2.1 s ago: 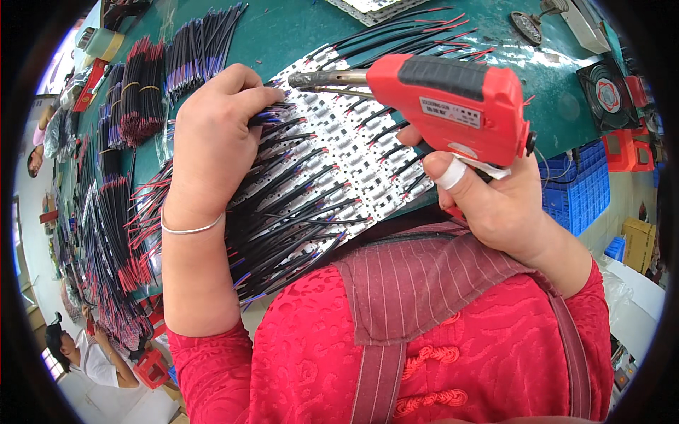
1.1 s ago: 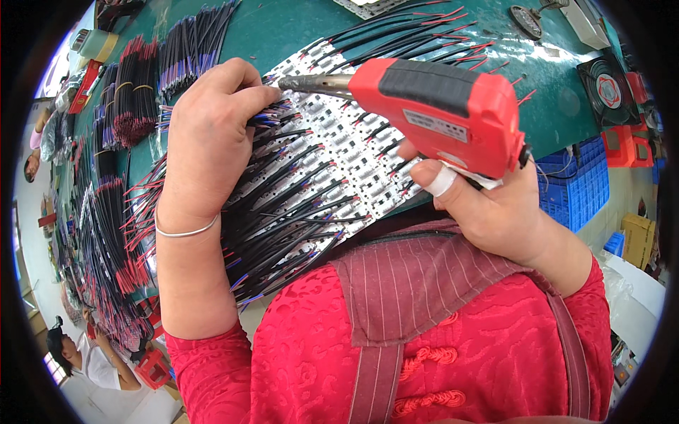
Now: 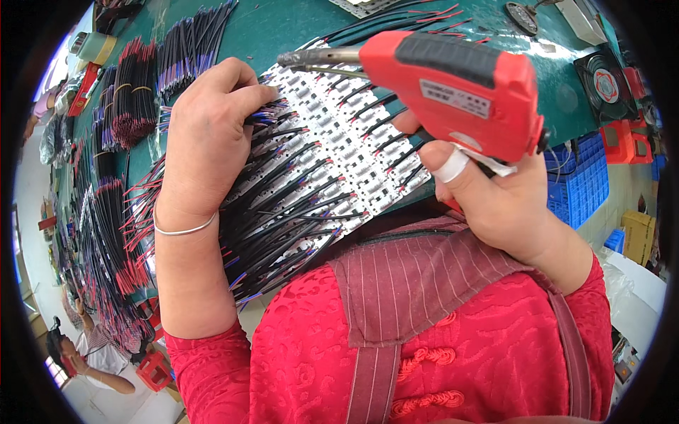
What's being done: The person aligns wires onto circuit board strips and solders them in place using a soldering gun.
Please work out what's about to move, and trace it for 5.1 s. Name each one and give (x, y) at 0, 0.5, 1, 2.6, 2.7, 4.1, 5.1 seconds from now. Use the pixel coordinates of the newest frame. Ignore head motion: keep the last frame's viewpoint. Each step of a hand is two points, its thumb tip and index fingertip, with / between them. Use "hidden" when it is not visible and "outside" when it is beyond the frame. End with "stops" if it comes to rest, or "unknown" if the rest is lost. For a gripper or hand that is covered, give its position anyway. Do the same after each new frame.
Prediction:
red soldering gun: (448, 89) (445, 96) (453, 100) (451, 119) (451, 119) (450, 118) (441, 124)
bunch of black wires with purple and red ends: (258, 118) (258, 117) (236, 120) (278, 137) (278, 137) hidden (273, 135)
left hand: (234, 117)/(269, 90) (235, 117)/(271, 88) (225, 122)/(254, 94) (256, 136)/(283, 99) (257, 136)/(282, 99) unknown
right hand: (423, 158)/(414, 117) (425, 160)/(416, 130) (432, 165)/(425, 133) (430, 185)/(428, 154) (430, 186)/(428, 155) (424, 182)/(423, 143) (425, 188)/(423, 142)

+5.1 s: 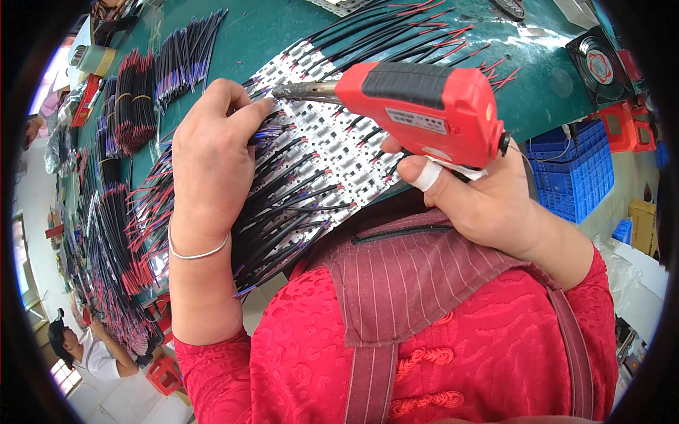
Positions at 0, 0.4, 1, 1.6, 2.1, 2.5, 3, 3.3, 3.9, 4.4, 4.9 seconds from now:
red soldering gun: (417, 108) (416, 113) (427, 98) (415, 101) (414, 101) (444, 100) (471, 118) (471, 118) (451, 119) (443, 128) (426, 132)
bunch of black wires with purple and red ends: (261, 135) (263, 137) (264, 136) (259, 131) (257, 133) (256, 134) (187, 148) (260, 146) (267, 145) stops
right hand: (405, 173)/(401, 127) (402, 177)/(395, 129) (408, 167)/(403, 132) (401, 169)/(399, 140) (402, 168)/(398, 133) (422, 167)/(413, 136) (445, 177)/(438, 142) (443, 180)/(437, 142) (432, 180)/(419, 143) (422, 196)/(416, 160) (412, 192)/(407, 155)

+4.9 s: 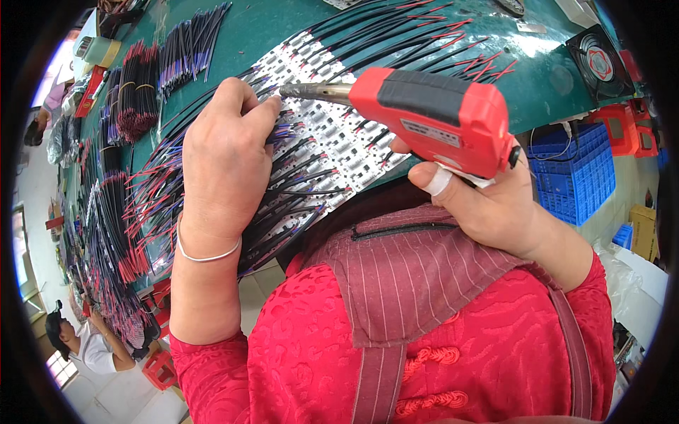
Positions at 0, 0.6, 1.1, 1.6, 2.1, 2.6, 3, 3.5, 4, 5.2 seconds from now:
red soldering gun: (430, 116) (431, 116) (423, 117) (441, 110) (438, 109) (429, 116) (427, 119) (436, 109) (431, 112) (462, 105)
bunch of black wires with purple and red ends: (274, 135) (274, 133) (274, 132) (274, 134) (258, 127) (262, 131) (267, 133) (267, 132) (268, 129) (268, 124)
left hand: (253, 135)/(276, 100) (250, 135)/(274, 100) (251, 135)/(275, 100) (251, 132)/(276, 98) (243, 129)/(269, 101) (239, 133)/(272, 101) (244, 133)/(272, 101) (243, 132)/(277, 100) (246, 129)/(278, 98) (246, 126)/(278, 95)
right hand: (416, 176)/(411, 139) (413, 173)/(409, 138) (411, 176)/(409, 145) (421, 171)/(417, 134) (419, 172)/(414, 137) (416, 175)/(411, 135) (412, 179)/(408, 142) (417, 173)/(413, 134) (416, 171)/(411, 127) (439, 167)/(433, 133)

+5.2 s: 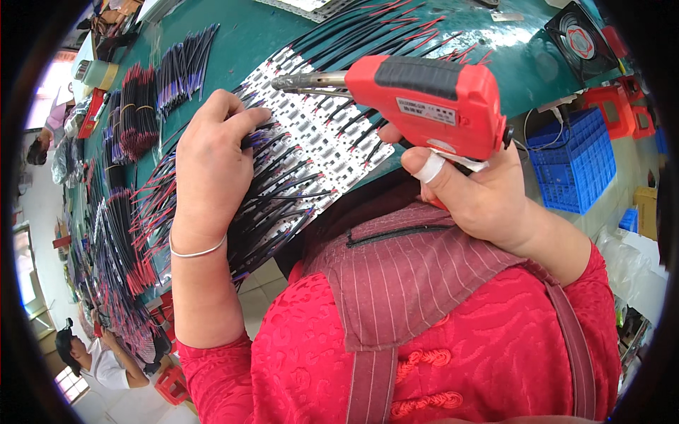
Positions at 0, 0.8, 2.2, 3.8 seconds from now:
red soldering gun: (424, 101) (436, 105) (422, 120) (421, 120)
bunch of black wires with purple and red ends: (254, 140) (241, 152) (261, 161) (259, 159)
left hand: (233, 143)/(260, 112) (223, 154)/(238, 112) (238, 160)/(263, 125) (238, 149)/(264, 127)
right hand: (408, 165)/(400, 132) (414, 161)/(405, 133) (407, 188)/(398, 149) (403, 181)/(392, 144)

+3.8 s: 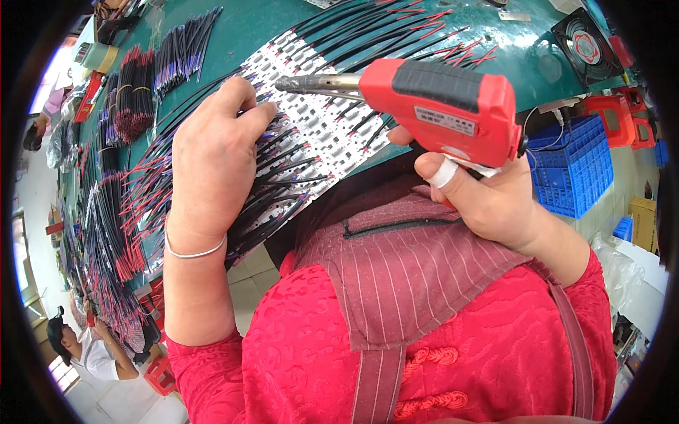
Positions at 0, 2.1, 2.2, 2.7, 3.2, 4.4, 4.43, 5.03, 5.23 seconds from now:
red soldering gun: (440, 106) (425, 115) (424, 118) (440, 110) (432, 112) (441, 109) (441, 111) (458, 111) (456, 113)
bunch of black wires with purple and red ends: (263, 140) (250, 133) (250, 135) (253, 134) (253, 134) (255, 132) (256, 131) (238, 148) (246, 153)
left hand: (242, 129)/(270, 107) (239, 126)/(267, 107) (240, 126)/(267, 108) (242, 124)/(268, 108) (231, 134)/(268, 103) (233, 129)/(269, 101) (232, 130)/(269, 101) (224, 136)/(263, 95) (226, 147)/(263, 100)
right hand: (419, 168)/(409, 129) (408, 177)/(404, 145) (410, 180)/(405, 146) (418, 169)/(411, 140) (415, 172)/(410, 140) (415, 171)/(412, 140) (417, 170)/(413, 139) (435, 167)/(428, 133) (431, 170)/(422, 139)

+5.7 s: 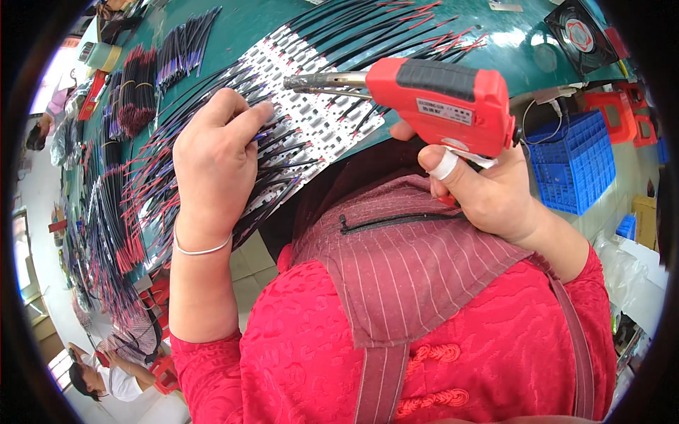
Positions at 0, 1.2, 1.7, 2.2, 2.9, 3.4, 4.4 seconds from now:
red soldering gun: (441, 101) (436, 111) (429, 111) (425, 115) (428, 115) (422, 123) (439, 112)
left hand: (237, 136)/(267, 105) (253, 139)/(273, 107) (255, 138)/(274, 108) (256, 139)/(273, 108) (256, 137)/(275, 109) (250, 138)/(270, 109) (255, 135)/(273, 110)
right hand: (422, 160)/(411, 122) (418, 170)/(410, 139) (414, 169)/(406, 135) (412, 173)/(409, 140) (415, 172)/(407, 134) (411, 174)/(407, 143) (423, 170)/(414, 127)

